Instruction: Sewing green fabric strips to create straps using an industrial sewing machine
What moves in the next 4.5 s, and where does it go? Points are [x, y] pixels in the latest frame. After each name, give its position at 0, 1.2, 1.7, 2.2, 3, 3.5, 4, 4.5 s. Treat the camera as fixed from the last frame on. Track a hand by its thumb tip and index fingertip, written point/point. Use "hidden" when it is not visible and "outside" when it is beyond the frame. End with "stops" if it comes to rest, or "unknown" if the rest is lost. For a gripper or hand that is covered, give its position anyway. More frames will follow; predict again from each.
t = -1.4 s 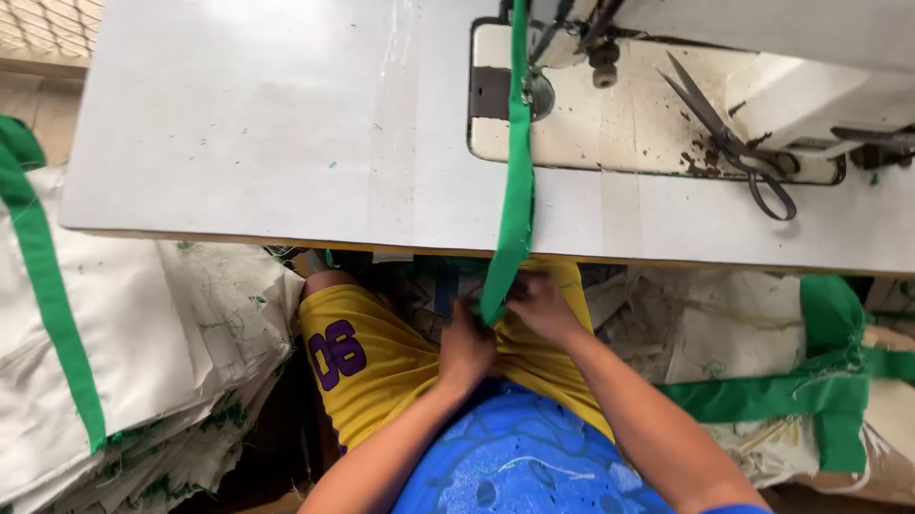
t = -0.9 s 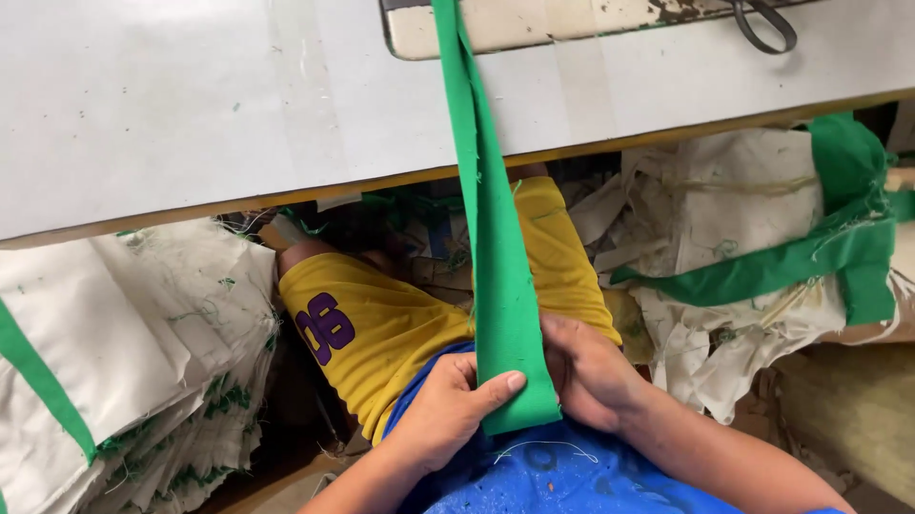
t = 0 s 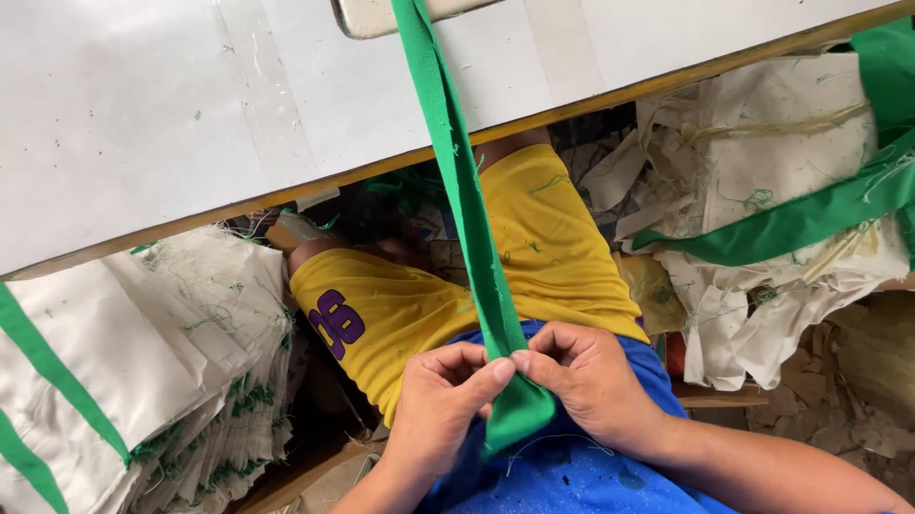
green fabric strip: [465, 200] [454, 188] [453, 188] [426, 193] [439, 96] [448, 111] [447, 127] [447, 153]
left hand: [509, 364]/[501, 374] [503, 380]/[494, 367] [498, 377]/[489, 363] [462, 385]/[457, 376] [474, 205]/[453, 228] [478, 202]/[467, 223] [467, 225]/[425, 221] [492, 258]/[490, 243]
right hand: [515, 356]/[532, 372] [510, 368]/[519, 376] [504, 374]/[513, 384] [504, 371]/[470, 350] [515, 340]/[492, 337] [522, 333]/[509, 328] [527, 337]/[507, 327] [525, 342]/[501, 335]

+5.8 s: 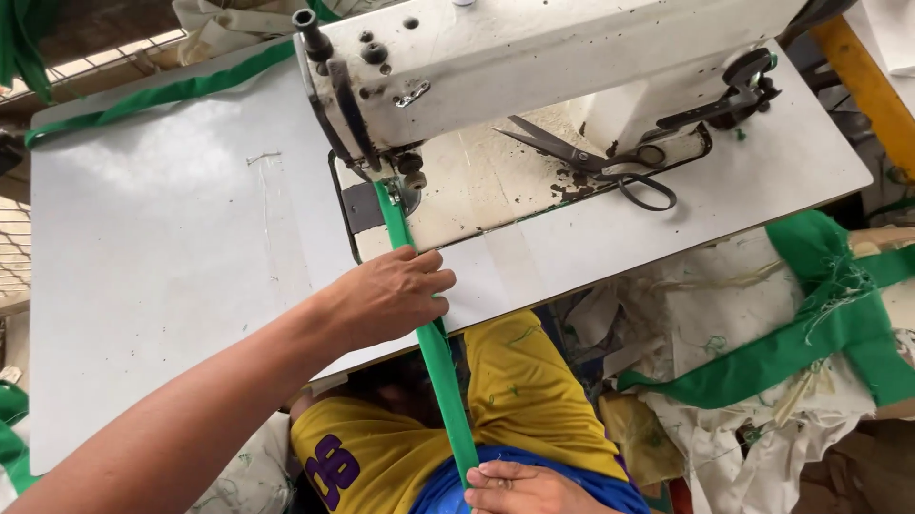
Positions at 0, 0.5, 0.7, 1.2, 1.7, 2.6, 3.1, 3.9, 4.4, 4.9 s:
green fabric strip: [432, 340] [433, 342] [438, 347] [444, 370] [430, 340] [426, 331] [425, 326] [424, 312] [433, 341] [438, 367]
left hand: [428, 301]/[414, 313] [423, 322]/[431, 311] [431, 332]/[427, 336] [440, 358]/[435, 365] [442, 331]/[448, 291] [411, 268]/[408, 247] [421, 298]/[408, 265] [402, 267]/[406, 278] [428, 320]/[424, 328] [441, 353]/[439, 354]
right hand: outside/[470, 491] outside/[476, 508] outside outside/[477, 512] outside outside outside/[461, 510] [457, 457]/[447, 450] [460, 463]/[453, 455] [460, 467]/[446, 450]

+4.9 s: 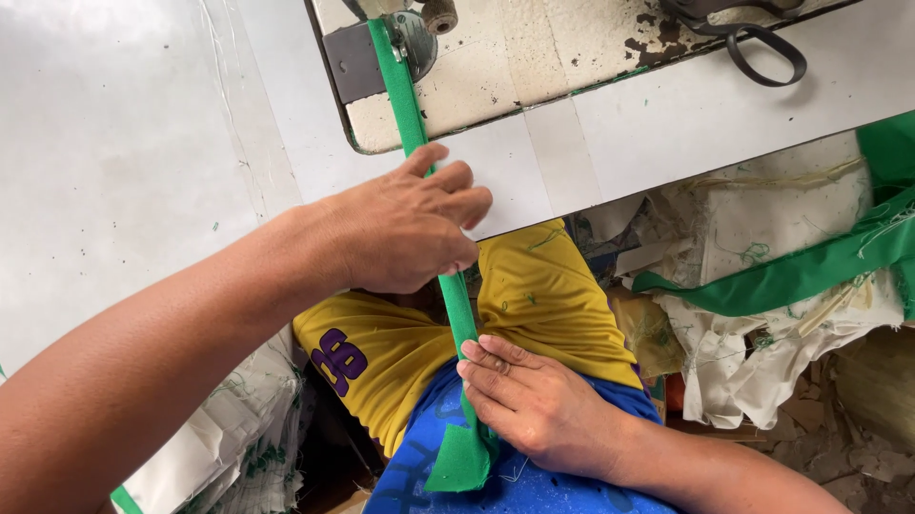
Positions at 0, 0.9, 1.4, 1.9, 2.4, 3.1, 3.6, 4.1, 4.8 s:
green fabric strip: [453, 286] [438, 228] [421, 193] [413, 163] [423, 184] [406, 131] [404, 110] [391, 80] [348, 22]
left hand: [457, 268]/[453, 269] [453, 232]/[432, 190] [438, 209]/[415, 166] [410, 122]/[398, 76] [427, 203]/[413, 172] [440, 216]/[419, 186] [413, 136]/[395, 95] unknown
right hand: [479, 402]/[462, 380] [482, 405]/[467, 392] [458, 366]/[443, 353] [442, 278]/[428, 267] [459, 293]/[443, 280] [455, 279]/[437, 270] [422, 188]/[409, 181] [405, 95]/[395, 94] [449, 163]/[452, 171]

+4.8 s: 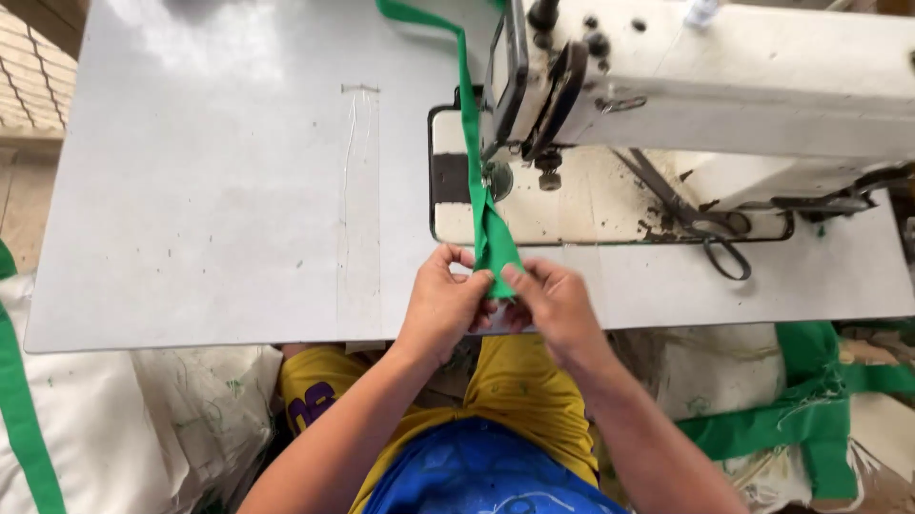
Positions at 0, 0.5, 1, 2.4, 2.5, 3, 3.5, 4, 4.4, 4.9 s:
green fabric strip: [473, 157] [471, 106] [472, 103] [475, 92] [477, 91] [475, 111] [480, 156] [483, 160] [486, 177] [488, 180]
left hand: [489, 278]/[474, 266] [484, 287]/[493, 246] [465, 278]/[473, 285] [463, 271]/[483, 258] [477, 262]/[476, 257] [483, 278]/[464, 283] [475, 279]/[466, 289] [457, 266]/[449, 289] [472, 282]/[460, 295] [469, 292]/[462, 297]
right hand: [513, 268]/[511, 274] [501, 289]/[498, 252] [491, 287]/[484, 277] [493, 263]/[485, 275] [491, 264]/[486, 276] [487, 277]/[486, 291] [491, 293]/[492, 310] [486, 287]/[487, 311] [484, 285]/[486, 307] [486, 285]/[490, 303]

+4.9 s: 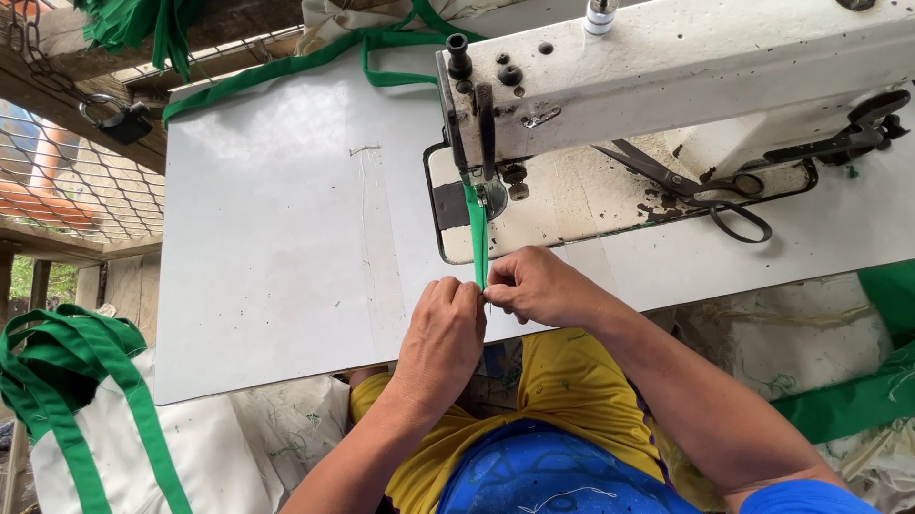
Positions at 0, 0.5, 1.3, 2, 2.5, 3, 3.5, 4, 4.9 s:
green fabric strip: [472, 200] [466, 191] [458, 173] [458, 167] [453, 156] [472, 195] stops
left hand: [477, 301]/[472, 306] [473, 313]/[475, 295] [473, 298]/[480, 296] [480, 252]/[475, 258] [492, 238]/[483, 250] [474, 248]/[478, 236] [493, 265]/[484, 240] [495, 278]/[492, 256] [478, 268]/[482, 253]
right hand: [488, 292]/[494, 307] [485, 287]/[489, 304] [490, 283]/[483, 270] [501, 315]/[492, 301] [501, 312]/[493, 296] [491, 301]/[485, 287] [495, 307]/[493, 295] [496, 307]/[493, 299] [509, 269]/[496, 263]

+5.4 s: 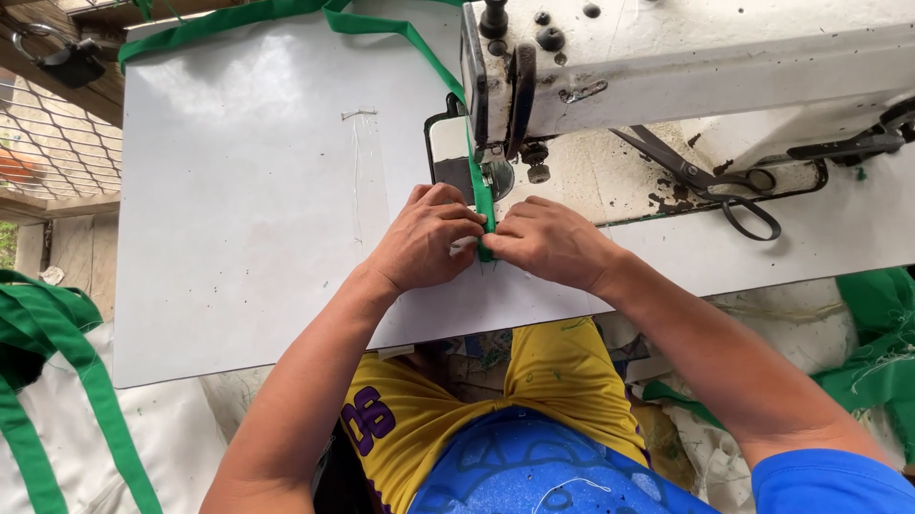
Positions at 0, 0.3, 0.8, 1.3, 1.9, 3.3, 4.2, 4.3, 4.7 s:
green fabric strip: [473, 160] [473, 160] [469, 148] [451, 91] [449, 83] [454, 85] [462, 121] [461, 105] [463, 99]
left hand: [470, 249]/[481, 238] [476, 261]/[483, 239] [480, 233]/[488, 227] [477, 212]/[485, 212] [482, 209]/[482, 213] [498, 239]/[496, 226] [478, 227]/[485, 209] [478, 229]/[486, 207] [482, 207]/[489, 188]
right hand: [496, 241]/[499, 245] [496, 240]/[505, 242] [496, 233]/[491, 231] [489, 200]/[485, 202] [494, 206]/[483, 197] [498, 268]/[498, 258] [482, 248]/[493, 211] [485, 248]/[495, 211] [500, 257]/[507, 221]

